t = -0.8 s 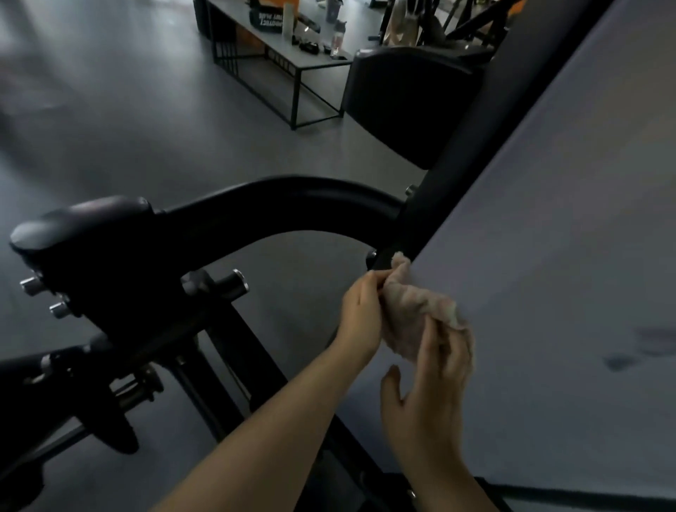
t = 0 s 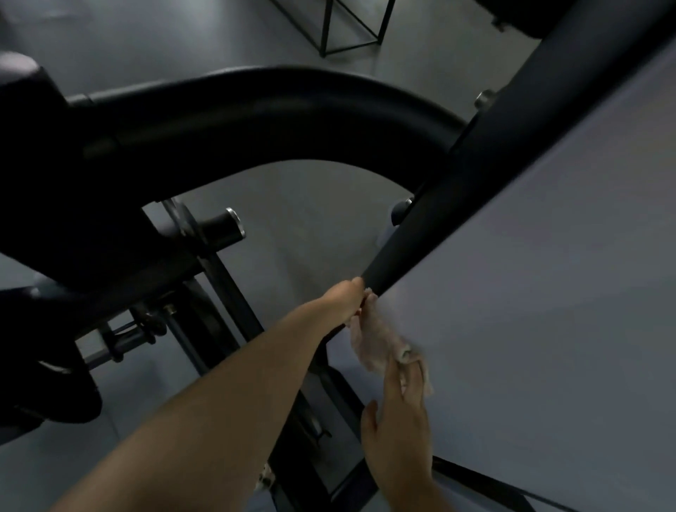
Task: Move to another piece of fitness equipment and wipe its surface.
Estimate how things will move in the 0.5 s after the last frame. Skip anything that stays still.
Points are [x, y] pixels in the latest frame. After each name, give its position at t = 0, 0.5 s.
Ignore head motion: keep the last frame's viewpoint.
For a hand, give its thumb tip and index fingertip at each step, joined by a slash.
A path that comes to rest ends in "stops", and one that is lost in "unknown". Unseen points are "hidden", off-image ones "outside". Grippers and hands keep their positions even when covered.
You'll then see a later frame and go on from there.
left hand: [354, 287]/[367, 305] [354, 313]/[375, 302]
right hand: [368, 394]/[398, 340] [400, 393]/[396, 350]

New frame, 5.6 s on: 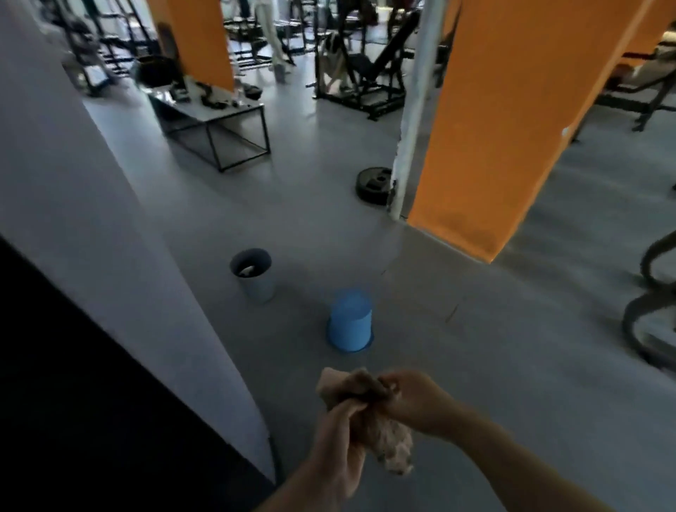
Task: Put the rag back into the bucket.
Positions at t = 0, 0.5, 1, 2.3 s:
dirty beige rag: hidden hidden [299, 204] [251, 263]

